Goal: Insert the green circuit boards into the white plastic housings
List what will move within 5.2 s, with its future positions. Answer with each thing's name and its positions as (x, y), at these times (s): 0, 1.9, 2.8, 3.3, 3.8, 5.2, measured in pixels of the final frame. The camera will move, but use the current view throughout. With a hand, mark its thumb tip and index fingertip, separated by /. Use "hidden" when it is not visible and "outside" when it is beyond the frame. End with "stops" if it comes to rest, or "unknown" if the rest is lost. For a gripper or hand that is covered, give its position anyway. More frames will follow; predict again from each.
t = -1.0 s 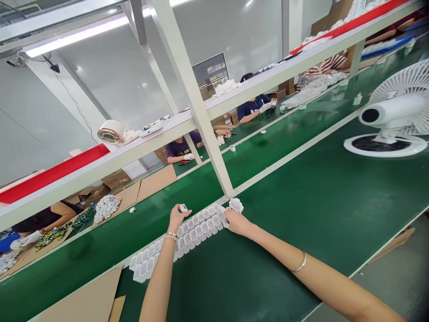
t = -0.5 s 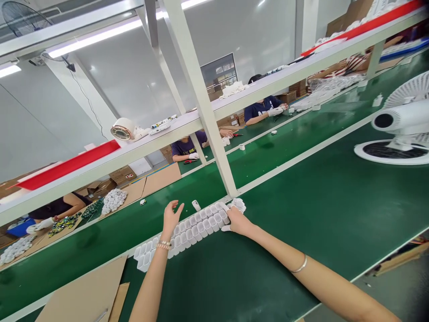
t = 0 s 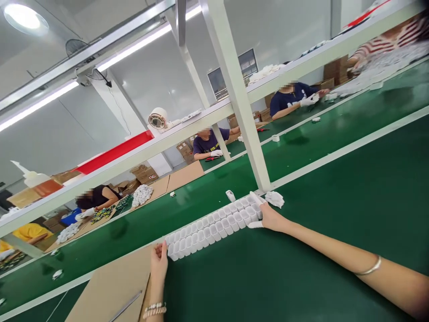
left hand: (165, 242)/(164, 247) (183, 252)/(172, 249) (179, 254)/(173, 250) (167, 248)/(170, 259) (177, 251)/(174, 254) (167, 253)/(166, 252)
right hand: (248, 225)/(251, 194) (247, 222)/(248, 203) (247, 220)/(250, 203) (250, 219)/(260, 215) (253, 219)/(264, 217) (251, 217)/(252, 206)

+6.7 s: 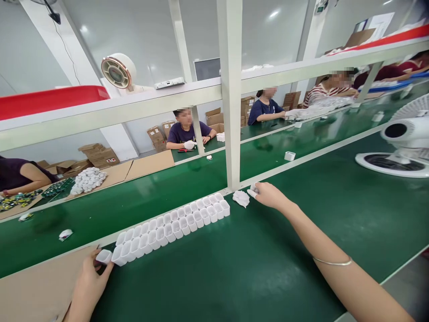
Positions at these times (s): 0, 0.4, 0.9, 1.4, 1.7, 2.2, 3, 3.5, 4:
right hand: (258, 193)/(256, 195) (255, 201)/(253, 202) (252, 200)/(252, 204) (252, 201)/(252, 204) (251, 200)/(253, 203) (253, 198)/(253, 200) (256, 200)/(252, 203) (253, 198)/(253, 202) (257, 198)/(253, 202)

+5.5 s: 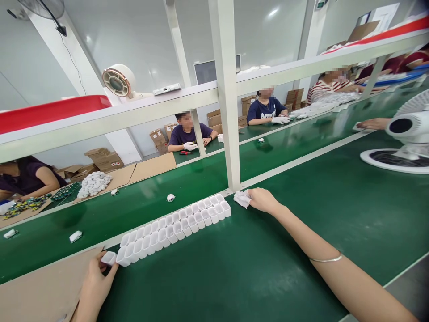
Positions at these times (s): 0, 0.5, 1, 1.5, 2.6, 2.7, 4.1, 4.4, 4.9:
white plastic housing: (109, 259) (109, 257) (96, 260) (75, 265) hidden hidden (38, 234) (54, 229) (62, 227)
green circuit board with white padding: (170, 198) (170, 198) (170, 198) (176, 190) (47, 238) (47, 237) (20, 228) (24, 222) (45, 222)
left hand: (119, 258)/(106, 252) (119, 258)/(106, 253) (115, 256)/(101, 250) (108, 253)/(98, 246) (122, 228)/(103, 213) (122, 228)/(106, 213) (130, 231)/(124, 211) (129, 229)/(128, 213) (130, 227)/(131, 217)
right hand: (252, 199)/(252, 201) (251, 199)/(251, 200) (247, 195)/(249, 189) (184, 190)/(185, 187) (125, 267)/(112, 225) (126, 264)/(110, 227) (124, 251)/(123, 213) (116, 257)/(119, 226) (114, 258)/(117, 229)

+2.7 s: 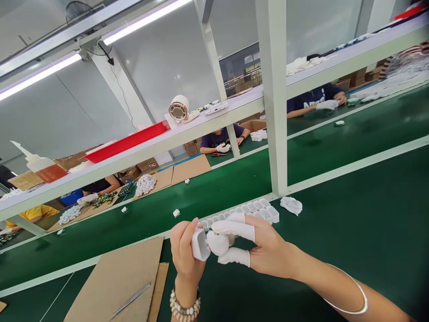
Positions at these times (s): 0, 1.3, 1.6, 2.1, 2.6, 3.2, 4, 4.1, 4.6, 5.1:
white plastic housing: (200, 244) (207, 239) (204, 235) (203, 233) (203, 232) (208, 243) (196, 227) hidden (225, 198) (281, 178)
green circuit board with white padding: (219, 241) (212, 237) (209, 233) (206, 231) (206, 231) (209, 243) (186, 230) hidden (227, 196) (280, 176)
left hand: (203, 229)/(198, 219) (205, 231)/(204, 217) (204, 230)/(203, 218) (204, 228)/(204, 220) (209, 228)/(208, 223) (223, 240)/(221, 237) (209, 237)/(194, 201) (183, 239)/(183, 220) (180, 261)/(181, 251) (185, 249)/(182, 252)
right hand: (223, 259)/(212, 232) (218, 249)/(211, 220) (214, 252)/(209, 229) (209, 252)/(204, 231) (208, 250)/(204, 228) (213, 253)/(206, 244) (212, 221)/(206, 205) (225, 201)/(221, 192) (242, 191)/(243, 186) unknown

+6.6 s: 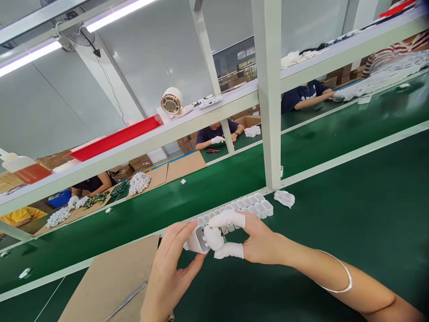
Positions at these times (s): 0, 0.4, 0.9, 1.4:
white plastic housing: (197, 239) (196, 239) (199, 241) (212, 242)
left hand: (197, 249)/(198, 223) (196, 249)/(197, 225) (202, 251)/(200, 226) (215, 251)/(208, 225)
right hand: (217, 259)/(205, 233) (214, 259)/(202, 232) (217, 261)/(201, 229) (217, 235)/(198, 205)

